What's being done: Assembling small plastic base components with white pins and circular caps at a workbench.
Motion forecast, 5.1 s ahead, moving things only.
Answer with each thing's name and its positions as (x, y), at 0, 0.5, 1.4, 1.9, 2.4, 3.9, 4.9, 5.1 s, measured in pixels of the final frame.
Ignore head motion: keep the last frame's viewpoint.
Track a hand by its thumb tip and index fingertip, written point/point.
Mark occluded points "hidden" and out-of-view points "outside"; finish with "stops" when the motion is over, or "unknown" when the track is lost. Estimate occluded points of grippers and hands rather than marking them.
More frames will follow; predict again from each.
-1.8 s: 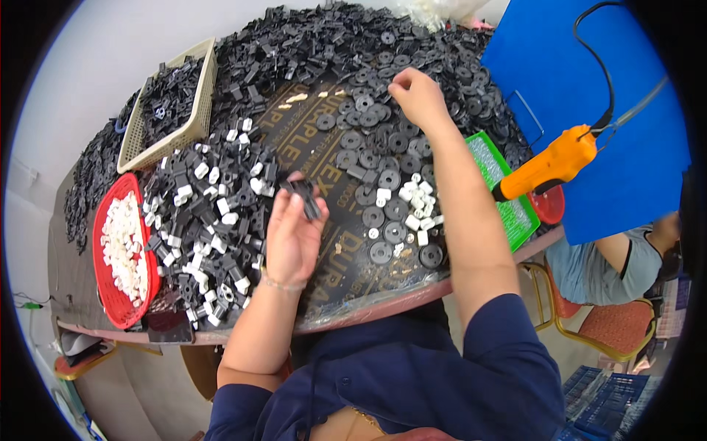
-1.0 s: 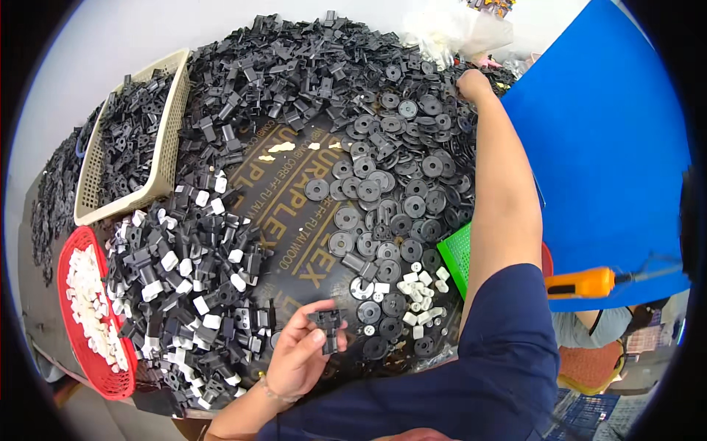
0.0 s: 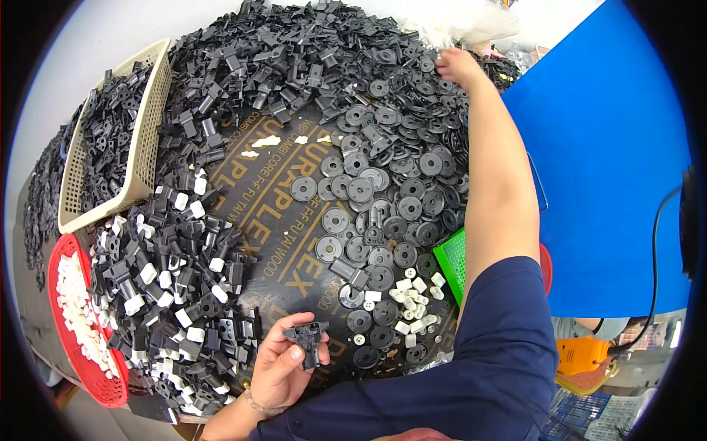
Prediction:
black plastic housing half: (306, 341) (308, 342) (309, 336) (318, 339) hidden (290, 311) (316, 302) (317, 299)
black plastic housing cover: hidden hidden hidden hidden hidden (368, 232) (346, 316) (348, 308)
left hand: (297, 351)/(306, 315) (299, 350)/(308, 316) (299, 342)/(308, 308) (308, 344)/(320, 313) (323, 341)/(336, 319) (283, 310)/(286, 300) (307, 303)/(309, 286) (307, 302)/(308, 285)
right hand: (436, 52)/(432, 51) (432, 88)/(425, 72) (459, 80)/(458, 78) (351, 49)/(374, 33) (99, 187)/(88, 138) (359, 237)/(341, 208) (347, 331)/(335, 281) (347, 333)/(342, 280)

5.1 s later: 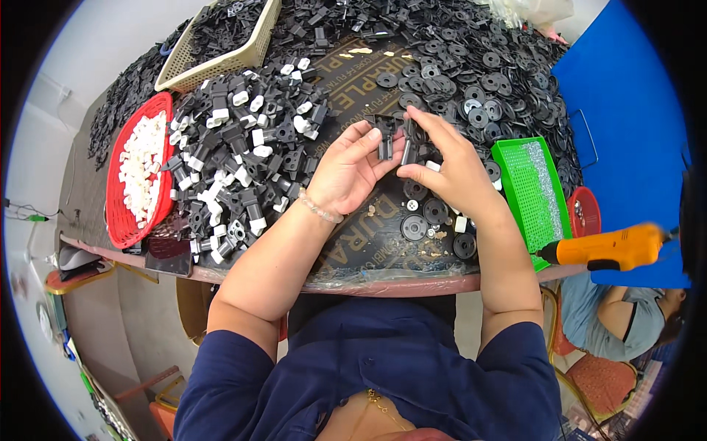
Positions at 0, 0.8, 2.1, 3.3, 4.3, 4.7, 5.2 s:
black plastic housing half: (384, 135) (406, 150) (395, 144) hidden hidden hidden hidden
black plastic housing cover: (410, 141) (413, 153) (393, 139) hidden hidden hidden hidden
left hand: (376, 131)/(379, 122) (405, 172)/(404, 163) (405, 163)/(390, 127) (364, 137)/(384, 143) (364, 134)/(372, 128) (396, 162)/(396, 121) (386, 140)/(396, 129)
right hand: (404, 174)/(409, 109) (417, 158)/(414, 147) (412, 179)/(422, 139) (183, 301)/(160, 298) (447, 124)/(436, 111) (413, 157)/(411, 140) (414, 153)/(411, 120)

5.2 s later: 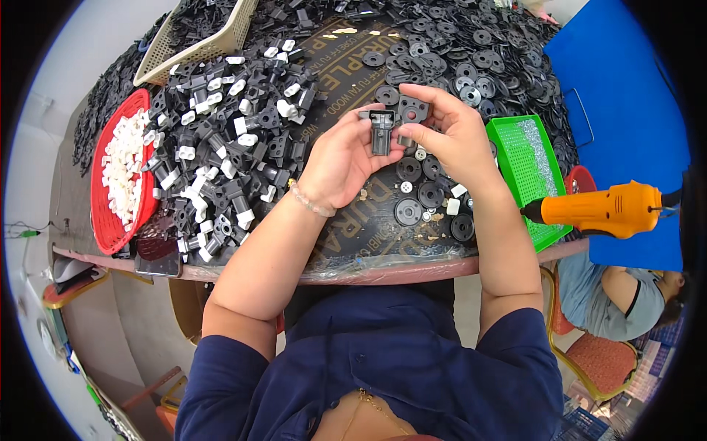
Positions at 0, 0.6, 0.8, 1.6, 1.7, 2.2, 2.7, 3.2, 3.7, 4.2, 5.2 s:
black plastic housing half: (381, 129) (386, 126) (394, 124) (360, 100) (360, 105) (360, 112) (284, 46) hidden hidden hidden hidden
black plastic housing cover: (410, 116) (395, 121) (400, 124) (355, 97) (355, 103) (356, 111) (281, 45) hidden hidden hidden hidden
small white plastic cap: hidden hidden (423, 146) (415, 128) (408, 115) (391, 122) (277, 72) hidden hidden hidden hidden
left hand: (374, 120)/(385, 108) (379, 124)/(388, 101) (397, 137)/(402, 108) (367, 117)/(346, 88) (368, 118)/(353, 92) (375, 123)/(349, 94) (340, 110)/(364, 111) (338, 111)/(351, 106) (367, 119)/(371, 109) (364, 124)/(370, 115) (376, 117)/(401, 117)
right hand: (405, 133)/(401, 98) (396, 136)/(394, 96) (407, 126)/(401, 96) (423, 136)/(423, 129) (407, 129)/(407, 118) (393, 127)/(388, 114) (270, 95)/(282, 25) (424, 82)/(414, 74) (430, 104)/(434, 97) (381, 18)/(380, 8) (415, 130)/(415, 119)

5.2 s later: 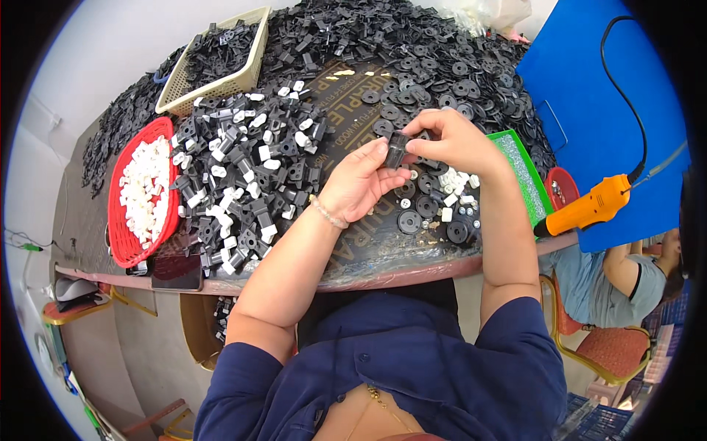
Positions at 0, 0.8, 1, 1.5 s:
black plastic housing cover: hidden (419, 141) (406, 148) (406, 152)
left hand: (380, 142)/(399, 141) (376, 147)/(388, 144) (382, 153)/(395, 152) (401, 168)/(406, 155)
right hand: (411, 150)/(410, 143) (412, 156)/(417, 124) (407, 160)/(409, 124) (414, 153)/(412, 139)

